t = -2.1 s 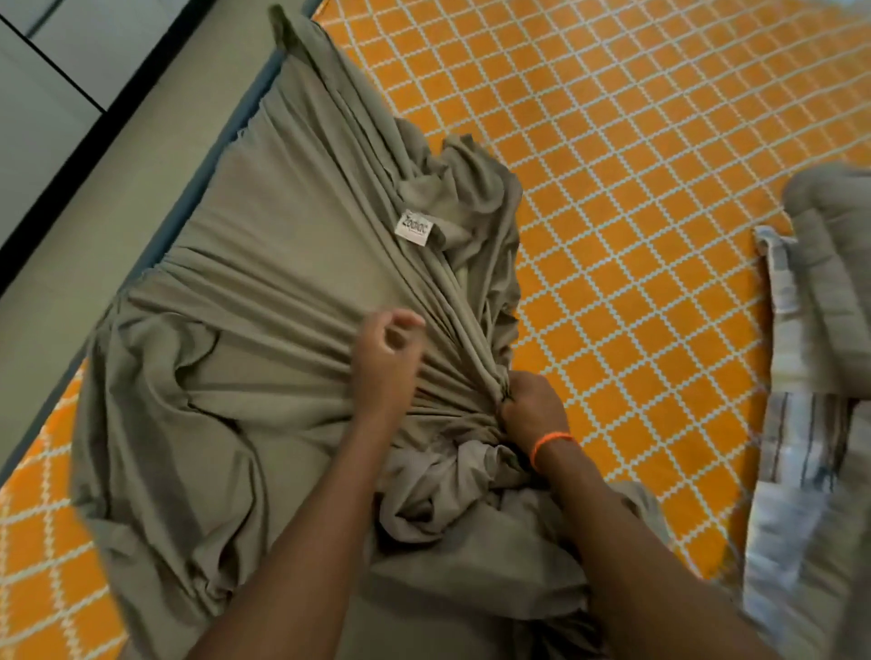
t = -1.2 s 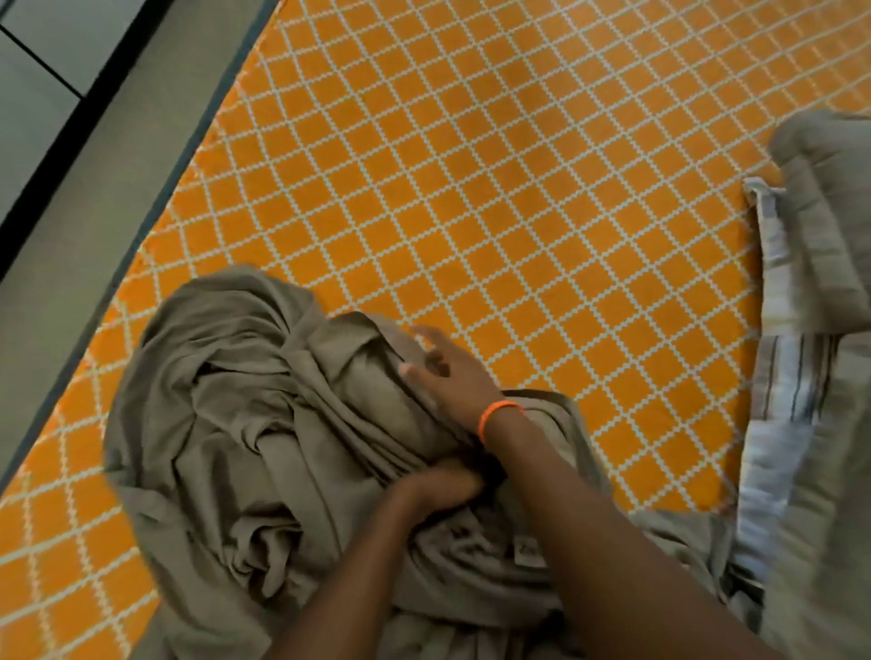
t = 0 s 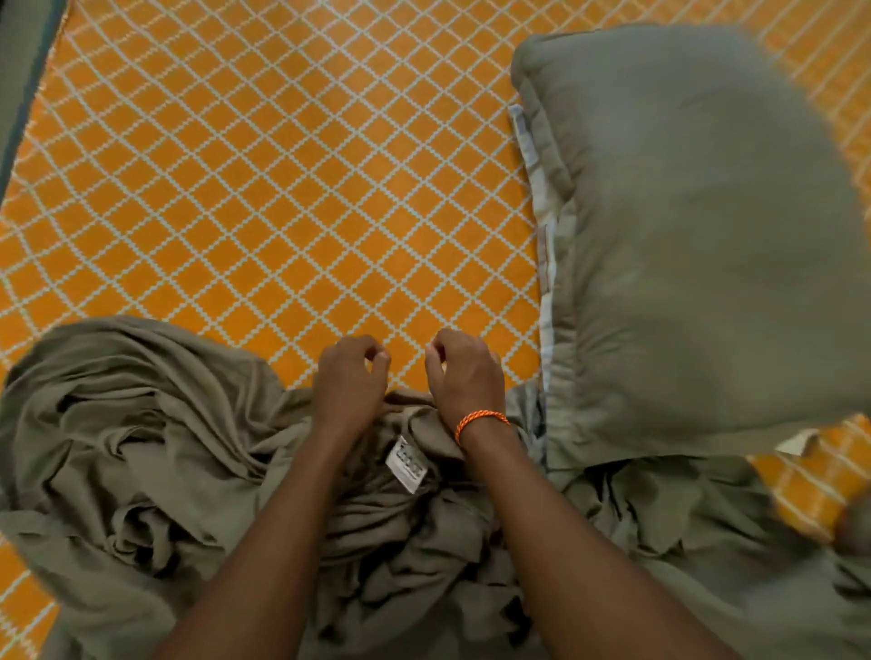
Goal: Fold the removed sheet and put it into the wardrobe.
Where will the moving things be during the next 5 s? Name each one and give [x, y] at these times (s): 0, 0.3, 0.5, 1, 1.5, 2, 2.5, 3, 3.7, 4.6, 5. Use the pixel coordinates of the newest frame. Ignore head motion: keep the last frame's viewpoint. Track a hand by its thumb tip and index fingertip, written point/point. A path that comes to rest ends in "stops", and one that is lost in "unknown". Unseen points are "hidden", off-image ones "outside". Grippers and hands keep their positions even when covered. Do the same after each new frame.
plain grey-brown pillow: [701, 245] [701, 245] [649, 253] [630, 257] [591, 218] [294, 142] [210, 178] stops
beige patchwork pillow: [544, 245] [544, 245] [544, 245] [544, 245] [544, 245] [544, 245] [544, 245] [544, 245] [645, 275] [447, 173] [179, 121]
left hand: [382, 349]/[385, 365] [577, 280]/[562, 277] [659, 281]/[588, 258] [651, 295]/[596, 257] [506, 217]/[511, 175] [116, 159]/[118, 142] [192, 225]/[156, 175] [443, 264]/[452, 242] [609, 300]/[560, 269] [376, 166]/[360, 147] [83, 127]/outside
right hand: [432, 346]/[438, 359] [623, 275]/[622, 273] [686, 277]/[738, 248] [679, 281]/[792, 248] [659, 228]/[669, 237] [247, 116]/[263, 97] [232, 232]/[230, 221] [481, 246]/[461, 239] [660, 305]/[787, 276] [520, 137]/[550, 132] [288, 134]/[289, 55]

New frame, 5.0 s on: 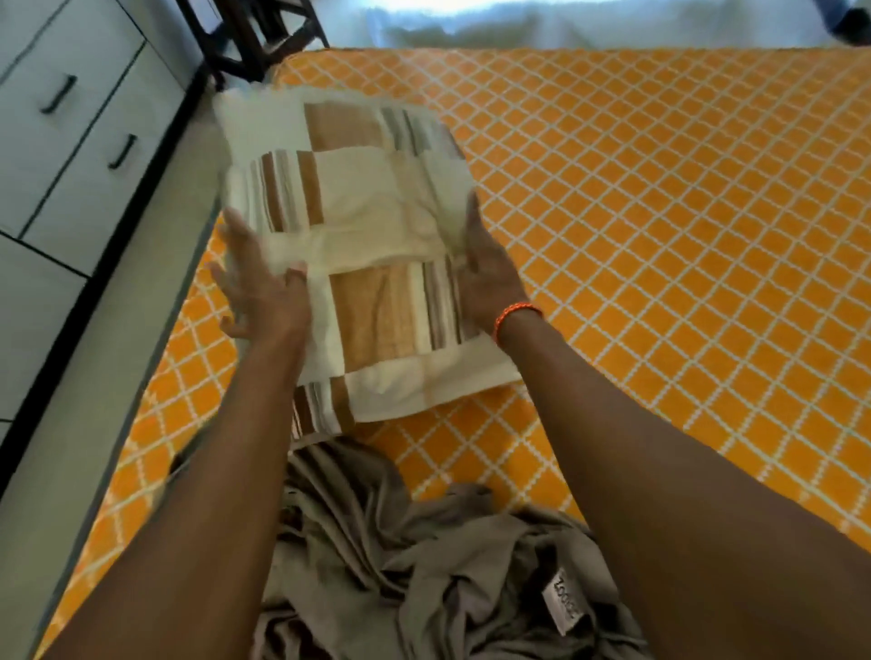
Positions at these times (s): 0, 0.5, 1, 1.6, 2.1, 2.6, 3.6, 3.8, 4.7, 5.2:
grey-brown bed sheet: [422, 572] [422, 572] [422, 572] [422, 572] [422, 572] outside outside outside outside outside
left hand: [297, 265]/[237, 217] [385, 365]/[366, 321] [572, 512]/[578, 475] outside outside outside outside outside outside unknown
right hand: [462, 270]/[468, 203] [436, 366]/[439, 315] [603, 505]/[586, 483] outside outside outside outside outside outside outside

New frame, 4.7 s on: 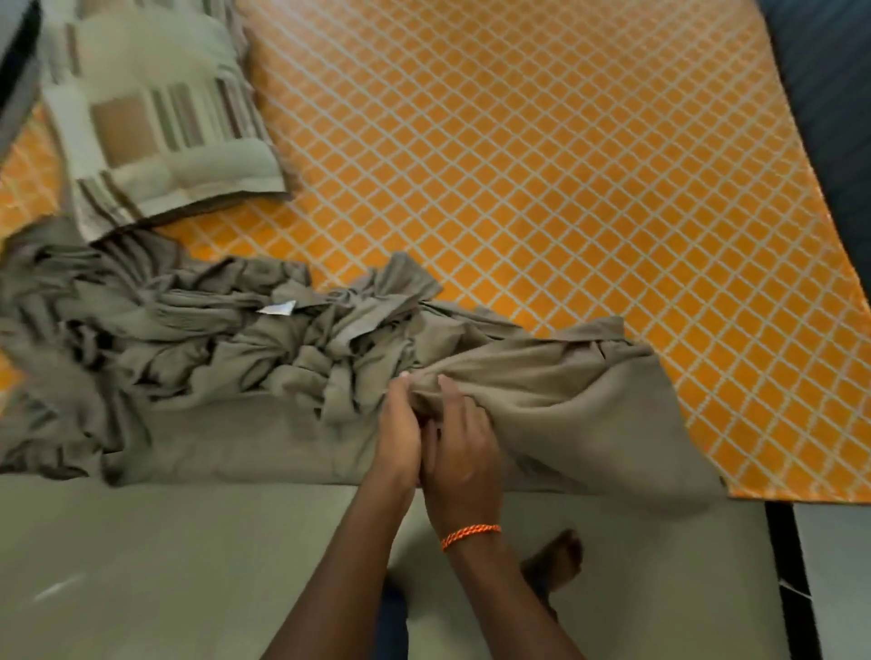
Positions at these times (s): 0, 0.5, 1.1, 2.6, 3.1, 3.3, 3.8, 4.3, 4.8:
grey-brown bed sheet: [354, 388] [207, 373] [32, 335] [99, 349] outside outside outside outside outside
left hand: [407, 375]/[441, 386] [235, 338]/[266, 357] outside [61, 428]/[1, 435] outside outside outside outside outside
right hand: [433, 425]/[446, 377] [309, 416]/[316, 404] outside [79, 359]/[90, 363] outside outside outside outside outside

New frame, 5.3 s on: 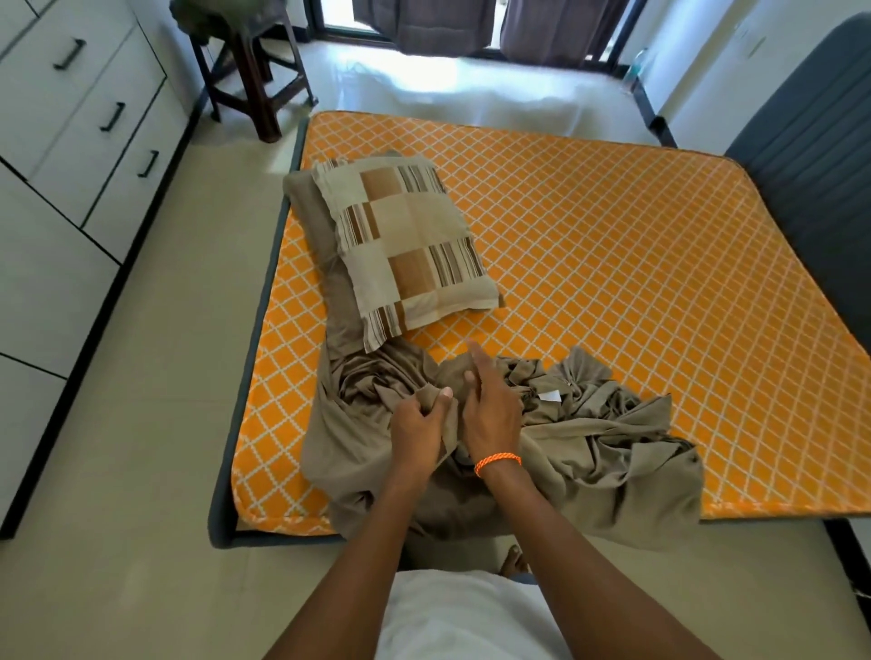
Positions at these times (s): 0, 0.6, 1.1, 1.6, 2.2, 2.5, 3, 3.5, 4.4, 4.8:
grey-brown bed sheet: [504, 442] [500, 433] [493, 426] [493, 423] [505, 439] [531, 457] [591, 457] [699, 431] [746, 469] [699, 448]
left hand: [445, 389]/[439, 418] [448, 389]/[461, 396] [446, 389]/[469, 400] [447, 384]/[475, 411] [463, 408]/[477, 429] [501, 346]/[502, 384] [587, 247]/[590, 288] [831, 154]/[803, 222] outside [835, 136]/[828, 187]
right hand: [473, 372]/[478, 340] [461, 385]/[457, 381] [460, 389]/[457, 384] [465, 421]/[458, 407] [489, 433]/[486, 422] [523, 401]/[523, 397] [610, 344]/[605, 338] [748, 304]/[735, 312] [724, 371]/[722, 377] [708, 370]/[687, 375]

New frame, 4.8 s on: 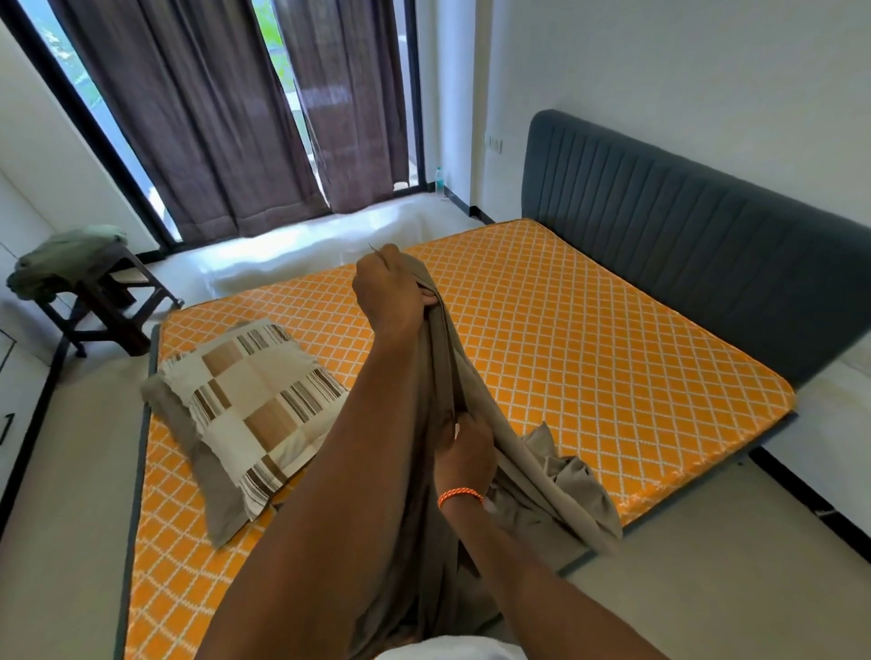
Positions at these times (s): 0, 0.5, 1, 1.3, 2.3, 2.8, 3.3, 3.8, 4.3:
grey-brown bed sheet: [449, 483] [417, 480] [415, 477] [415, 474] [423, 477] [427, 471] [444, 416] [441, 340] [409, 223]
left hand: [379, 249]/[405, 273] [359, 253]/[382, 280] [367, 244]/[393, 271] [368, 245]/[395, 271] [366, 256]/[388, 280] [368, 255]/[386, 270] [355, 217]/[380, 236] [314, 158]/[342, 165] [176, 28]/[204, 22]
right hand: [451, 412]/[448, 421] [454, 432]/[452, 434] [426, 439]/[427, 438] [438, 439]/[442, 441] [481, 442]/[492, 452] [479, 447]/[472, 460] [527, 403]/[516, 403] [576, 301]/[574, 290] outside/[549, 11]

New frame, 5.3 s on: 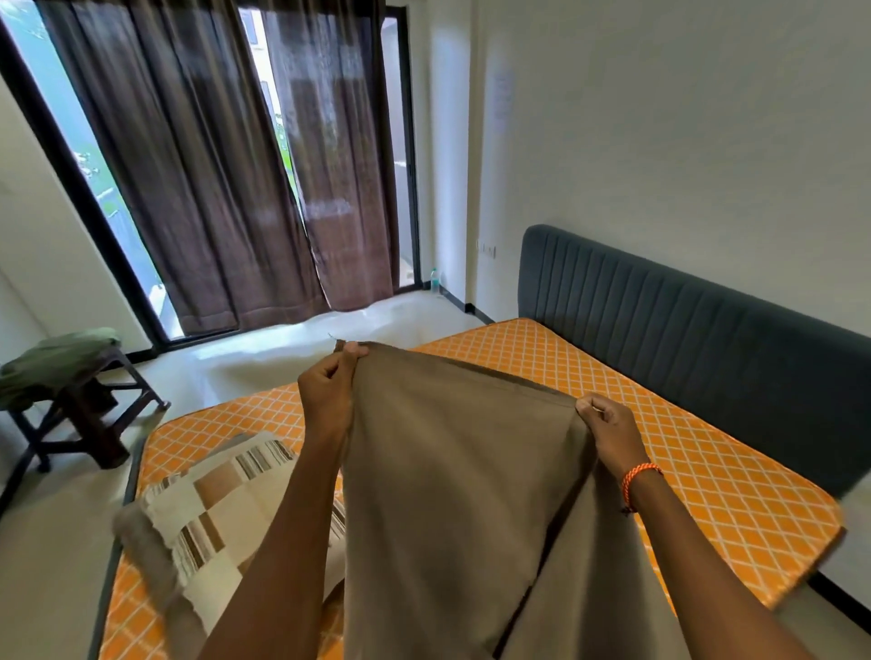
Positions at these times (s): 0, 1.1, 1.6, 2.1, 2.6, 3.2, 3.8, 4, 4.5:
grey-brown bed sheet: [470, 517] [474, 534] [480, 530] [476, 530] [471, 529] [478, 530] [467, 533] [465, 532] [471, 541]
left hand: [353, 345]/[366, 350] [330, 364]/[344, 338] [336, 358]/[353, 333] [347, 349]/[363, 318] [335, 346]/[354, 318] [350, 339]/[365, 313] [345, 337]/[357, 309] [344, 346]/[356, 316] [342, 344]/[352, 319]
right hand: [581, 402]/[576, 425] [540, 440]/[534, 426] [544, 450]/[553, 455] [559, 472]/[569, 475] [545, 461]/[550, 472] [563, 466]/[575, 488] [561, 474]/[574, 492] [559, 477]/[571, 491] [562, 489]/[572, 500]

